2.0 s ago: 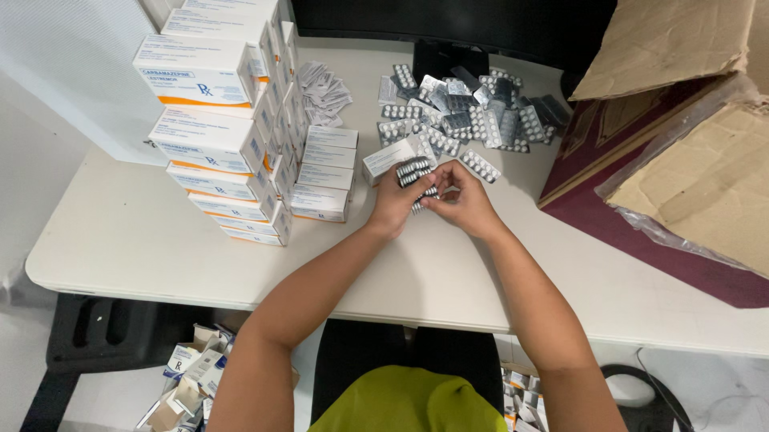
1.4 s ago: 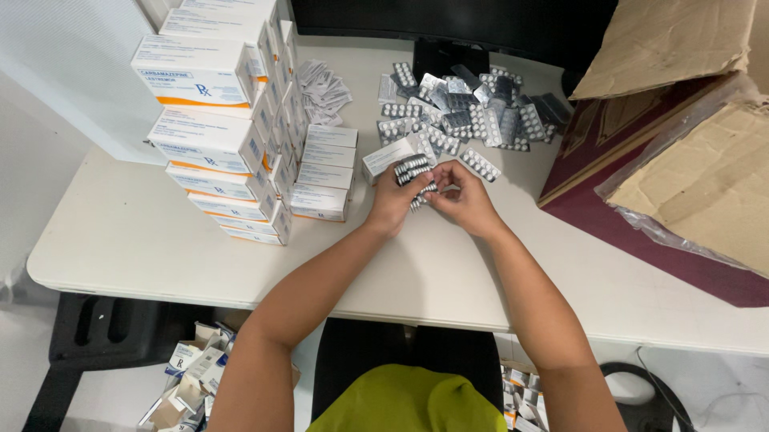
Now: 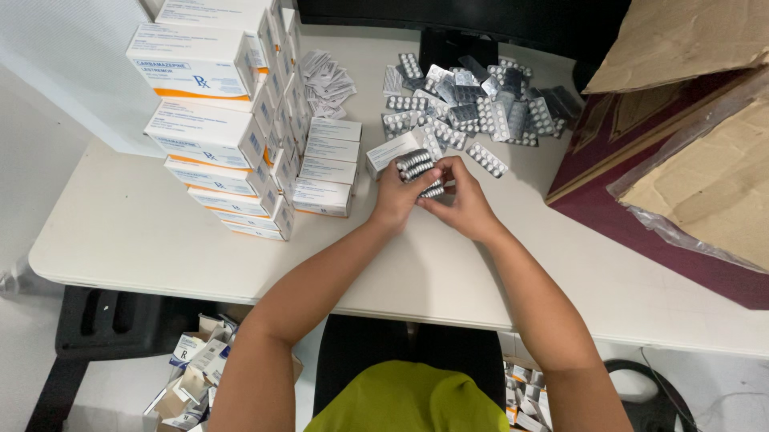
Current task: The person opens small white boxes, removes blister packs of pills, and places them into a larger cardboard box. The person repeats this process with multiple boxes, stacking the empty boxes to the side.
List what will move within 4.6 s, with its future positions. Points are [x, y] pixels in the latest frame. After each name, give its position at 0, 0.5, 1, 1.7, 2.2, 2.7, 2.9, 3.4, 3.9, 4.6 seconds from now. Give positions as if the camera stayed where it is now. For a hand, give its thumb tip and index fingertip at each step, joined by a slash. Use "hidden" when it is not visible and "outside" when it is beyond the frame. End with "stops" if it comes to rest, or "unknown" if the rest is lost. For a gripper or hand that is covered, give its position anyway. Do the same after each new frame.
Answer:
right hand: [420, 203]/[436, 170] [439, 184]/[438, 172] [435, 189]/[438, 173] [440, 181]/[442, 172] [439, 189]/[443, 173] [433, 194]/[442, 173] [434, 194]/[442, 173] [435, 191]/[442, 174] [442, 180]/[443, 172] [438, 187]/[443, 173]

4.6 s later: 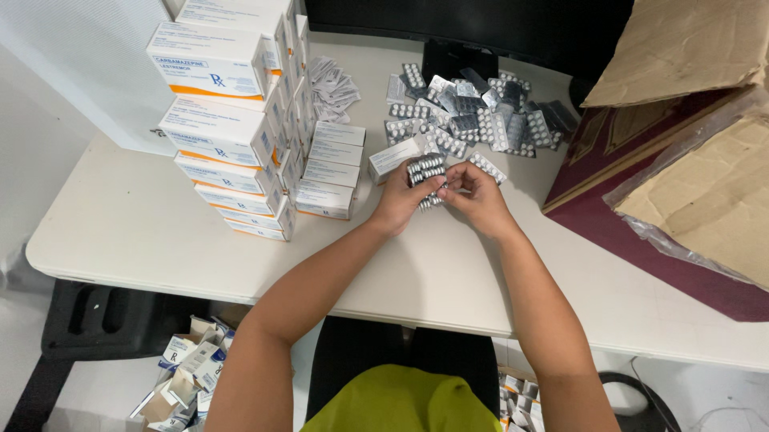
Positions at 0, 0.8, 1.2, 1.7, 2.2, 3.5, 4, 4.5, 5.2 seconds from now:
stack of silver blister packs: [428, 180] [428, 180] [428, 181] [428, 181] [428, 181] [423, 183] [488, 142] [490, 154] [454, 181]
small white and orange medicine box: [395, 156] [395, 156] [395, 156] [395, 156] [395, 156] [395, 156] [404, 152] [412, 150] [419, 163]
left hand: [439, 178]/[433, 163] [437, 178]/[433, 162] [439, 179]/[434, 163] [440, 179]/[432, 162] [439, 179]/[432, 162] [432, 172]/[423, 159] [420, 173]/[410, 127] [408, 166]/[427, 134] [406, 174]/[433, 153]
right hand: [440, 194]/[445, 179] [444, 187]/[445, 178] [441, 193]/[446, 180] [435, 201]/[443, 179] [433, 201]/[444, 179] [418, 203]/[437, 171] [488, 156]/[489, 146] [500, 165]/[487, 151] [466, 190]/[462, 172]

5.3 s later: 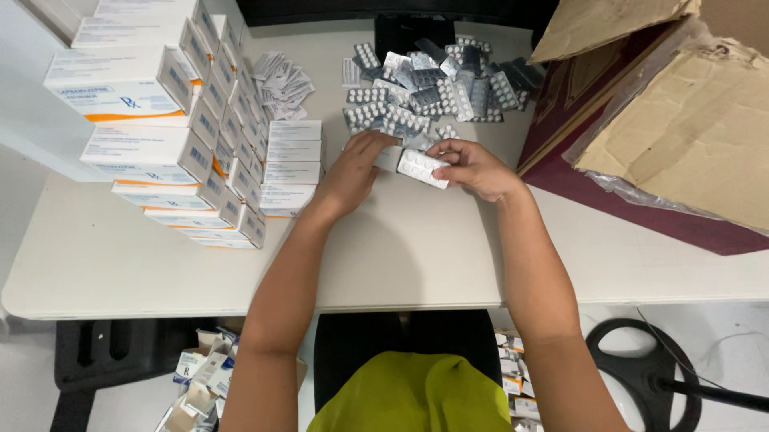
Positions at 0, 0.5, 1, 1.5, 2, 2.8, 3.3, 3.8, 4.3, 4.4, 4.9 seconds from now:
stack of silver blister packs: [424, 168] [421, 160] [417, 155] [421, 154] [424, 154] [424, 155] [417, 155] [406, 137] [410, 144] [411, 145] hidden
small white and orange medicine box: [383, 156] [382, 155] [387, 159] [385, 160] [386, 159] [384, 158] [390, 157] [401, 155] [408, 155] [410, 156] [413, 163]
left hand: [374, 169]/[393, 141] [376, 171]/[395, 134] [378, 172]/[400, 147] [382, 172]/[394, 144] [382, 172]/[396, 149] [390, 173]/[384, 133] [401, 173]/[392, 141] [402, 155]/[383, 130] [405, 162]/[390, 132] [405, 161]/[388, 130] [409, 164]/[412, 147]
right hand: [435, 173]/[427, 155] [430, 166]/[418, 149] [426, 158]/[412, 147] [412, 173]/[404, 150] [417, 171]/[409, 152] [416, 171]/[408, 153] [412, 176]/[406, 153] [431, 150]/[440, 113] [410, 170]/[404, 135] [425, 158]/[430, 118] [433, 146]/[437, 132]

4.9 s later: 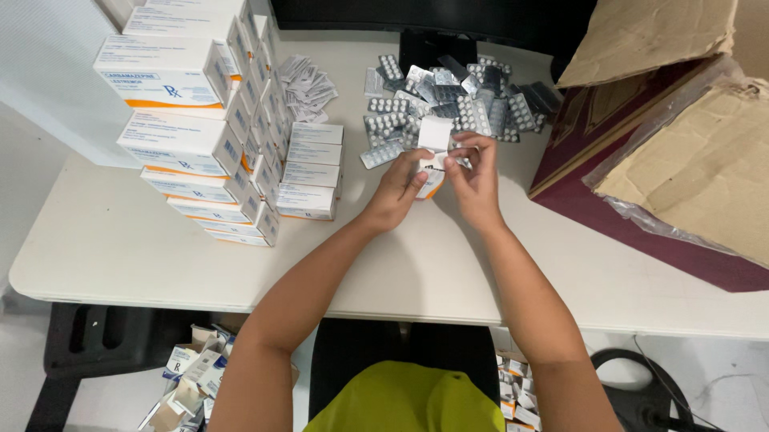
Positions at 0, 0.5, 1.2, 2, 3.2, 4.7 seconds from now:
small white and orange medicine box: [429, 174] [428, 182] [432, 174] [304, 240] [321, 217] [321, 217]
left hand: [426, 174]/[430, 158] [429, 180]/[420, 149] [429, 209]/[405, 154] [335, 293]/[318, 270] [453, 177]/[446, 150] [648, 303]/[648, 301]
right hand: [452, 159]/[456, 146] [441, 175]/[441, 167] [453, 173]/[455, 146] [327, 261]/[324, 243] [500, 153]/[502, 135] [728, 219]/[723, 181]

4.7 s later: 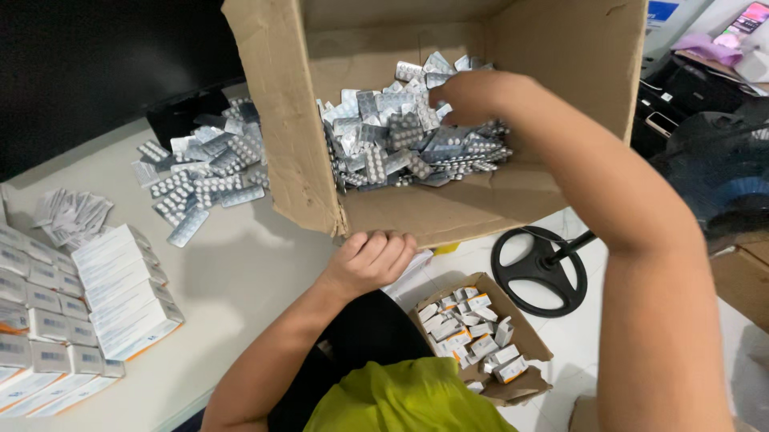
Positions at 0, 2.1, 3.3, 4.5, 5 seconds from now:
handful of silver blister packs: [435, 98] [201, 6] [255, 179] hidden hidden
left hand: [403, 236]/[402, 235] [290, 105]/[152, 67] [294, 216]/[250, 180] [466, 364]/[459, 341] [461, 355]/[453, 334]
right hand: [446, 128]/[428, 102] outside [294, 179]/[288, 161] [472, 358]/[476, 343] [481, 320]/[488, 309]

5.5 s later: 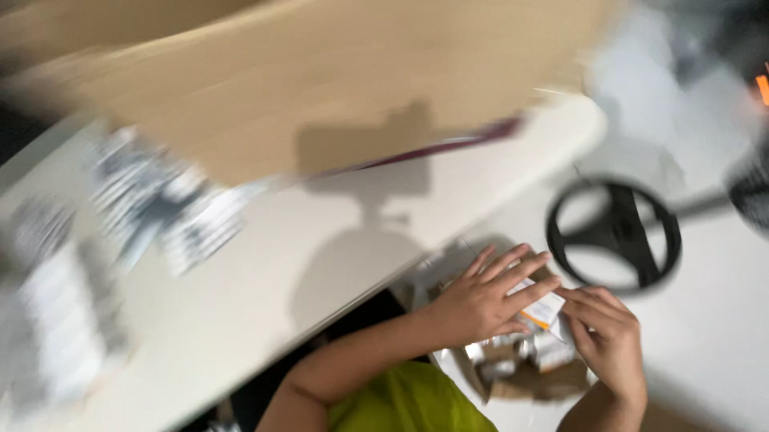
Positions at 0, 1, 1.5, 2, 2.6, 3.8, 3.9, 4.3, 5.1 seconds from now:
small white and orange medicine box: [540, 305] [89, 244] [118, 233] [55, 233] [103, 243] [92, 241] [92, 238] [80, 240] [80, 232]
folded white paper leaflet: [172, 123] [172, 123] [172, 108] [225, 92] [238, 148] [235, 171] [229, 172] hidden hidden
left hand: [521, 337]/[544, 284] [135, 238]/[89, 232] [143, 231]/[138, 232] [106, 230]/[41, 224] [150, 241]/[96, 235] [135, 235]/[98, 231] [138, 236]/[97, 231] [131, 232]/[68, 232] [141, 238]/[74, 213]
right hand: [570, 311]/[566, 301] [90, 191]/[87, 184] [104, 170]/[105, 156] [99, 150]/[100, 151] [153, 181]/[154, 184] [140, 208]/[138, 200] [136, 208]/[131, 194] [144, 188]/[129, 188] [227, 207]/[212, 189]

